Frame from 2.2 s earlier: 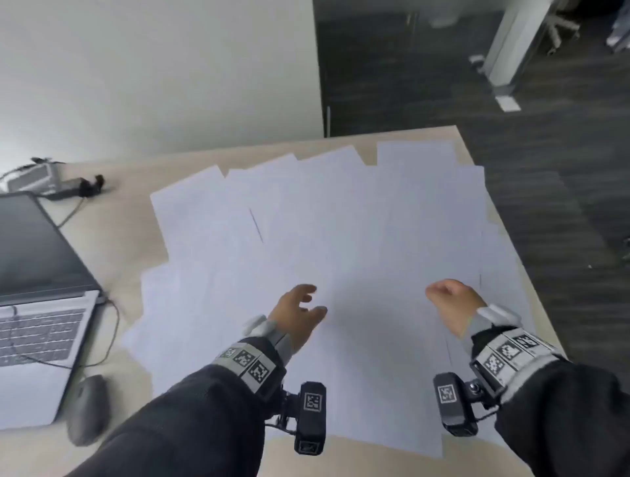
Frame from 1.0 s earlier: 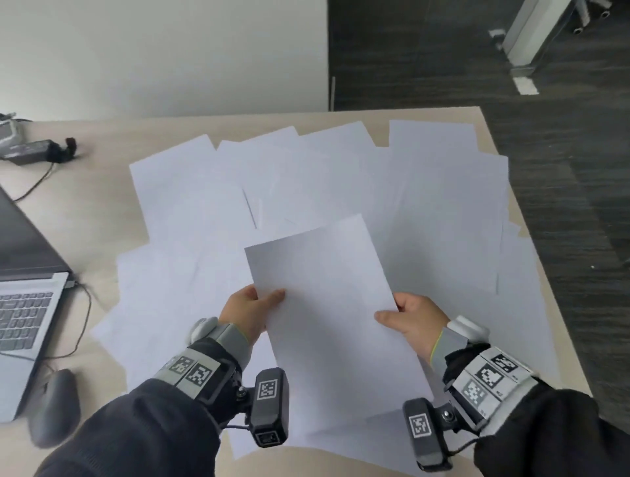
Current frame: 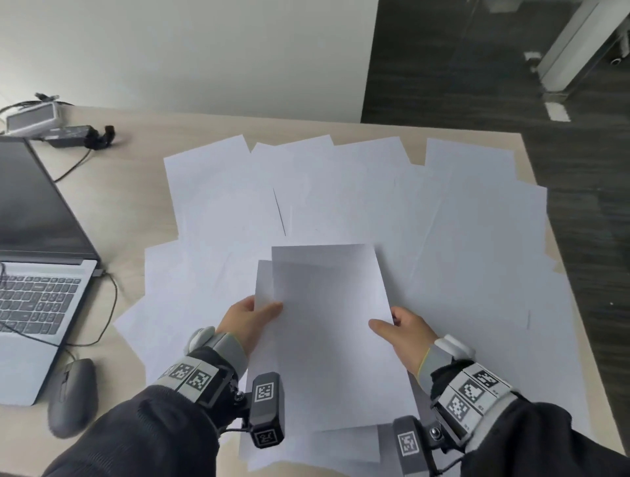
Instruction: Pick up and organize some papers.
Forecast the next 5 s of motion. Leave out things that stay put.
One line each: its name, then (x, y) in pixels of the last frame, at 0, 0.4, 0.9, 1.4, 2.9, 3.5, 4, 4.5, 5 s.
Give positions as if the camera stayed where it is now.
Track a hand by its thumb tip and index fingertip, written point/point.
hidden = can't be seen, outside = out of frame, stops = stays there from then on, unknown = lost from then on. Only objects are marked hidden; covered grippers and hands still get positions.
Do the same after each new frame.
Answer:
stack of white paper: (335, 336) (352, 303) (369, 264) (369, 260) (376, 266) (369, 298) (384, 314) (398, 335) (419, 325)
white paper sheet: (310, 359) (341, 300) hidden hidden hidden hidden hidden hidden hidden
white paper sheet: hidden hidden hidden hidden hidden (506, 354) (519, 369) (469, 319) hidden
left hand: (281, 305)/(280, 305) (295, 276)/(298, 274) (327, 235)/(330, 232) (334, 281)/(331, 286) (343, 294)/(343, 297) (321, 320)/(328, 319) (329, 329)/(339, 329) (363, 338)/(370, 338) (366, 327)/(378, 312)
right hand: (371, 321)/(379, 331) (400, 305)/(403, 304) (413, 295)/(414, 279) (415, 272)/(414, 270) (335, 323)/(347, 284) (445, 370)/(468, 325) (469, 389)/(493, 342) (426, 342)/(441, 309) (447, 348)/(463, 319)

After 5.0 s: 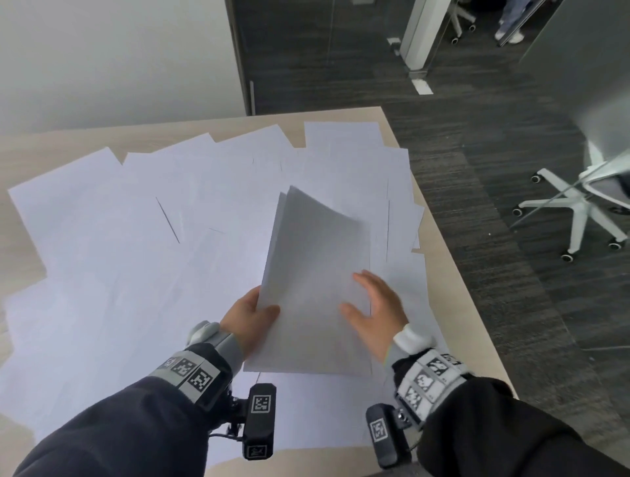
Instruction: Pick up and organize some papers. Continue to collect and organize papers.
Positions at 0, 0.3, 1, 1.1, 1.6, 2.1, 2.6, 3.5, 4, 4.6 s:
stack of white paper: (315, 290) (338, 259) (349, 251) (348, 248) (371, 271) (353, 273) (319, 272) (296, 286) (292, 271) (248, 281)
white paper sheet: hidden hidden hidden hidden (230, 310) (226, 291) (171, 255) (286, 286) hidden hidden
white paper sheet: hidden hidden hidden hidden hidden hidden hidden (111, 296) (111, 296) (105, 312)
left hand: (273, 307)/(281, 291) (286, 290)/(287, 268) (304, 276)/(303, 261) (309, 274)/(305, 262) (251, 377)/(243, 323) (253, 365)/(237, 290) (162, 301)/(146, 319) (300, 355)/(289, 303) (178, 336)/(124, 297) (142, 362)/(103, 325)
right hand: (341, 302)/(354, 274) (379, 269)/(380, 253) (380, 283)/(377, 273) (376, 287)/(375, 284) (403, 303)/(398, 297) (389, 300)/(382, 293) (356, 297)/(349, 289) (326, 280)/(324, 296) (325, 283)/(320, 276) (284, 289)/(276, 284)

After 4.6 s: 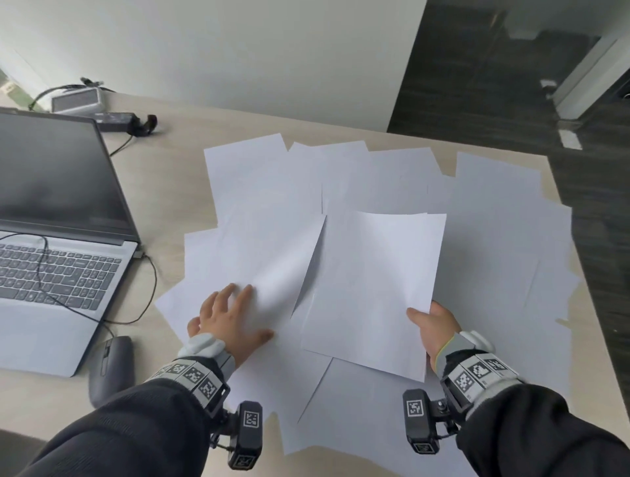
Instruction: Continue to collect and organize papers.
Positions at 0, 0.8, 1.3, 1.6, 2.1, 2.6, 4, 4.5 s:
stack of white paper: (374, 292) (365, 310) (464, 280) (539, 310) (549, 312) (598, 404) (560, 404) (546, 396)
white paper sheet: (261, 275) (360, 307) hidden hidden hidden hidden hidden hidden
white paper sheet: hidden hidden hidden hidden hidden (467, 362) (518, 342) (542, 378)
left hand: (270, 328)/(248, 284) (369, 368)/(359, 322) (419, 273)/(413, 265) (467, 296)/(483, 281) (483, 305)/(476, 277) (477, 450)/(495, 379) (521, 383)/(491, 329) (533, 413)/(528, 375)
right hand: (408, 312)/(402, 305) (389, 328)/(385, 320) (486, 346)/(489, 329) (548, 348)/(559, 340) (565, 362)/(562, 356) outside (588, 435)/(583, 416) (570, 437)/(564, 423)

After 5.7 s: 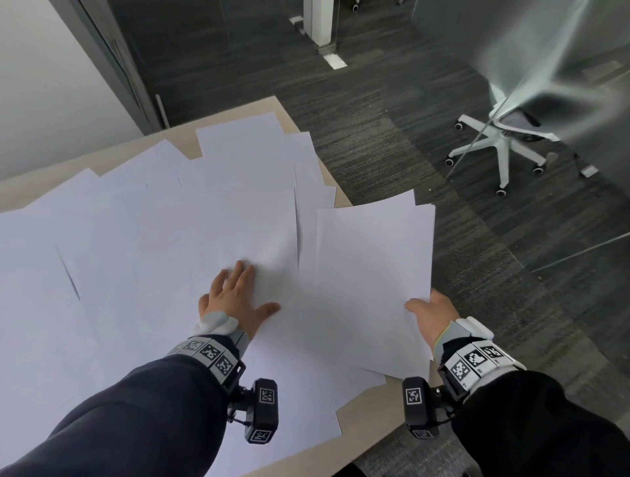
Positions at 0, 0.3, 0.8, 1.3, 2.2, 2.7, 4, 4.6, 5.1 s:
stack of white paper: (374, 285) (358, 291) (339, 303) (331, 246) (345, 248) (399, 303) (404, 308) (373, 312) (365, 228)
white paper sheet: (246, 261) (243, 261) (322, 311) hidden hidden hidden hidden hidden hidden
white paper sheet: hidden hidden hidden hidden hidden (295, 301) (305, 286) (367, 312) hidden
left hand: (276, 299)/(250, 263) (260, 285)/(247, 268) (337, 362)/(329, 318) (269, 252)/(269, 239) (271, 258)/(275, 259) (317, 370)/(310, 311) (325, 327)/(311, 293) (366, 356)/(363, 322) (286, 246)/(295, 244)
right hand: (410, 307)/(404, 298) (402, 309)/(394, 301) (365, 304)/(363, 300) (368, 291)/(360, 283) (382, 276)/(376, 272) (436, 318)/(430, 314) (435, 331)/(430, 316) (404, 325)/(399, 312) (397, 282)/(390, 272)

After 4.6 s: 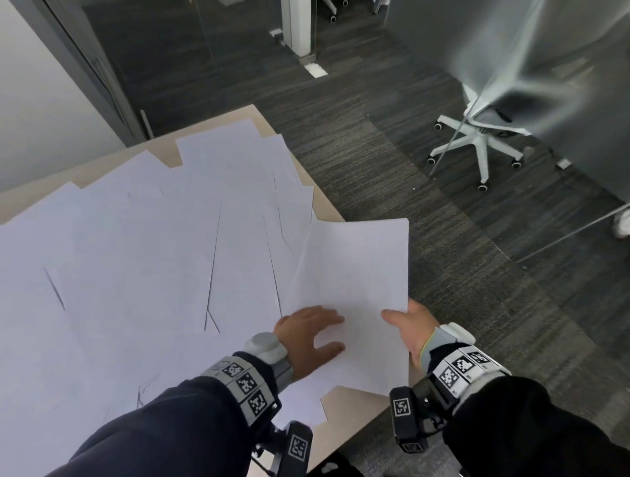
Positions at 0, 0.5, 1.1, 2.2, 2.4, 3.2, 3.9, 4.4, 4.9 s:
stack of white paper: (352, 303) (334, 219) (338, 246) (278, 262) (277, 264) (263, 274) (278, 278) (281, 286) (271, 296)
white paper sheet: (157, 261) (157, 261) (157, 261) (157, 261) (146, 270) (254, 274) hidden hidden hidden
white paper sheet: hidden hidden hidden hidden hidden (120, 305) (119, 303) (190, 276) (263, 300)
left hand: (346, 343)/(343, 312) (261, 241)/(268, 238) (262, 277)/(272, 252) (194, 322)/(144, 283) (192, 317)/(150, 285) (275, 340)/(262, 303) (183, 331)/(134, 311) (212, 303)/(192, 292) (276, 341)/(263, 306)
right hand: (384, 313)/(378, 302) (370, 270)/(360, 260) (367, 277)/(363, 269) (313, 286)/(305, 278) (311, 287)/(302, 277) (299, 272)/(299, 279) (320, 293)/(313, 285) (315, 301)/(305, 287) (304, 305)/(300, 296)

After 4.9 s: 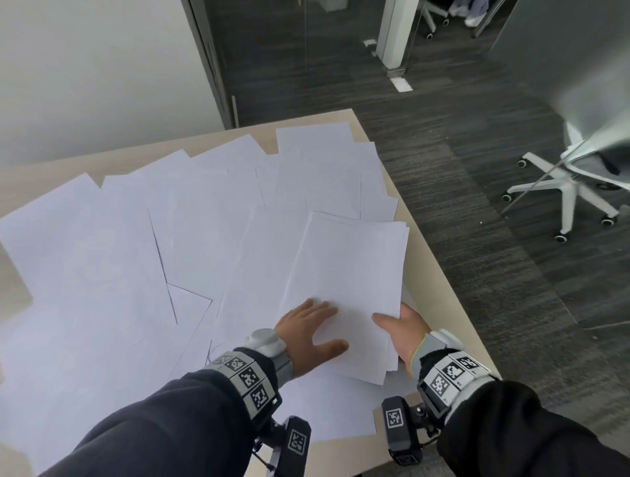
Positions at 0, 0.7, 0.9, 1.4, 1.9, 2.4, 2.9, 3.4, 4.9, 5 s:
stack of white paper: (345, 295) (355, 229) (354, 256) (382, 265) (402, 293) (384, 305) (385, 310) (371, 235) (345, 268) (344, 268)
white paper sheet: (258, 280) (258, 280) (258, 280) (258, 280) (303, 269) (370, 274) (402, 310) hidden hidden hidden
left hand: (345, 340)/(334, 302) (292, 242)/(295, 228) (296, 283)/(303, 262) (316, 271)/(316, 260) (312, 351)/(295, 282) (343, 313)/(326, 276) (373, 353)/(366, 311) (316, 251)/(313, 240) (259, 272)/(208, 246) (258, 270)/(209, 245)
right hand: (374, 313)/(371, 303) (386, 289)/(383, 273) (380, 303)/(378, 293) (406, 309)/(398, 299) (429, 329)/(421, 319) (409, 332)/(406, 313) (406, 332)/(401, 319) (399, 295)/(393, 287) (369, 290)/(365, 278) (369, 290)/(364, 277)

